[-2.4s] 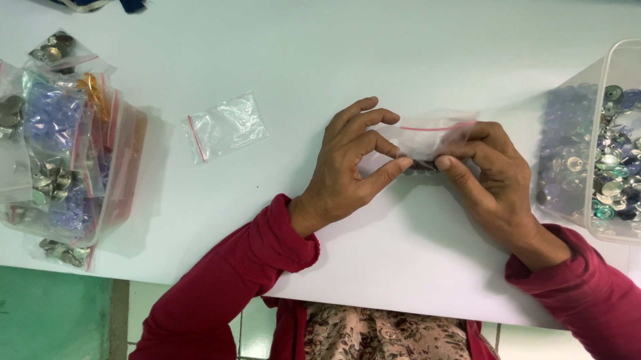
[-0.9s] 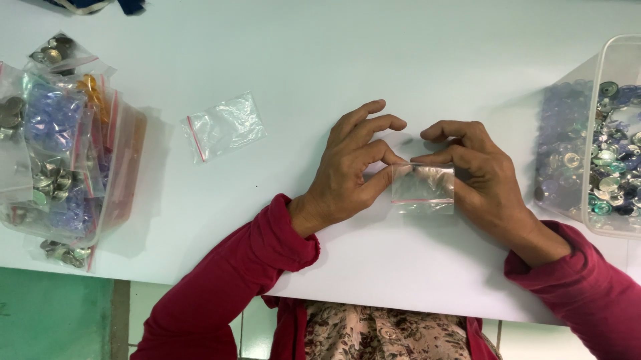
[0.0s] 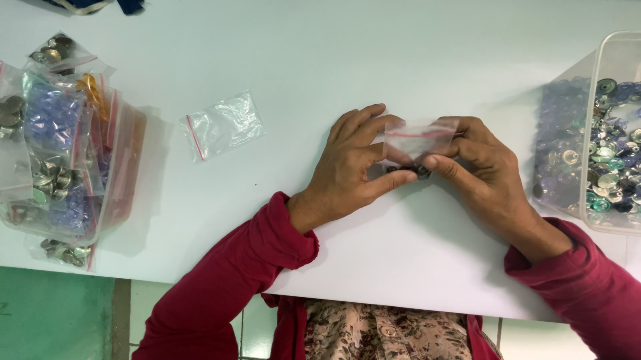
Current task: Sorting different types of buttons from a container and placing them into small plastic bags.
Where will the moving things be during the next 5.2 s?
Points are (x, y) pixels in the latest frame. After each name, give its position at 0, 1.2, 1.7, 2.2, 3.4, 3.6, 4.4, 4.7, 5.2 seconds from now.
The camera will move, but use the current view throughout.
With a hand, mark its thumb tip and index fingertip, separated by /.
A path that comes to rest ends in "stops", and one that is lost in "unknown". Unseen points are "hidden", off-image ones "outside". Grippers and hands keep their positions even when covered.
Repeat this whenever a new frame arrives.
small clear zip bag with dark buttons: (419, 148) (418, 144) (418, 130) (418, 139) (433, 156) (436, 154) (409, 155) (414, 156) (419, 161)
left hand: (412, 176)/(405, 165) (404, 163)/(403, 162) (400, 153)/(399, 153) (403, 157)/(399, 157) (409, 173)/(398, 175) (411, 176)/(399, 178) (400, 156)/(398, 152) (404, 160)/(395, 160) (411, 168)/(406, 165)
right hand: (429, 161)/(426, 161) (422, 164)/(420, 153) (446, 144)/(442, 145) (425, 169)/(421, 154) (427, 170)/(424, 147) (438, 159)/(441, 144) (410, 178)/(407, 168) (400, 181)/(391, 159) (399, 181)/(390, 156)

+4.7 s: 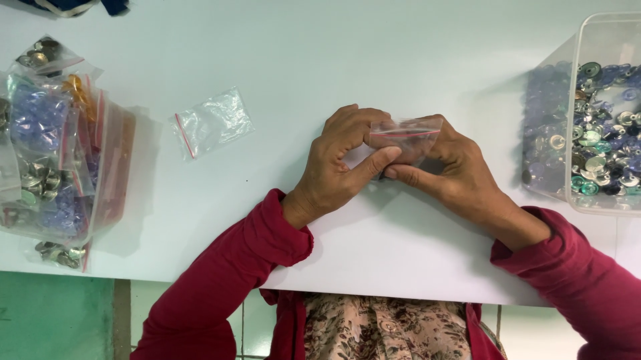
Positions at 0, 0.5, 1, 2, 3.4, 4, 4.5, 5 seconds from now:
small clear zip bag with dark buttons: (403, 146) (408, 150) (395, 135) (409, 141) (401, 150) (395, 149) (395, 153) (404, 160)
left hand: (392, 150)/(384, 151) (399, 158)/(395, 155) (386, 140)/(388, 135) (398, 152)/(382, 159) (394, 152)/(388, 153) (385, 144)/(382, 144) (384, 146)/(380, 145) (399, 162)/(395, 161)
right hand: (390, 172)/(381, 151) (389, 171)/(380, 147) (396, 167)/(390, 147) (422, 140)/(420, 140) (404, 166)/(399, 153) (392, 177)/(388, 171) (397, 172)/(386, 163) (421, 152)/(414, 128)

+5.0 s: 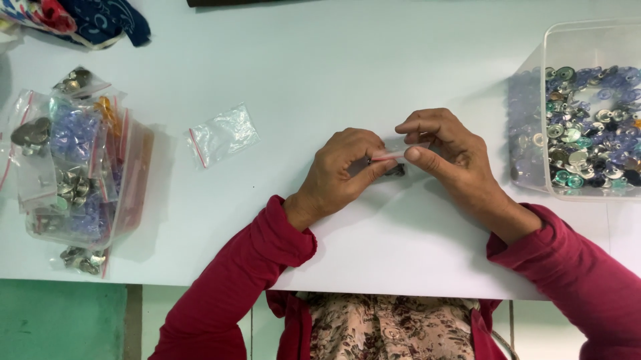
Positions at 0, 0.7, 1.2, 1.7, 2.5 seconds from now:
left hand: (391, 163)/(386, 162) (385, 153)/(380, 155) (383, 154)/(382, 153) (380, 152)/(379, 152) (369, 143)/(367, 147)
right hand: (409, 152)/(402, 131) (405, 152)/(403, 147) (409, 148)/(405, 144) (410, 149)/(406, 145) (415, 143)/(417, 139)

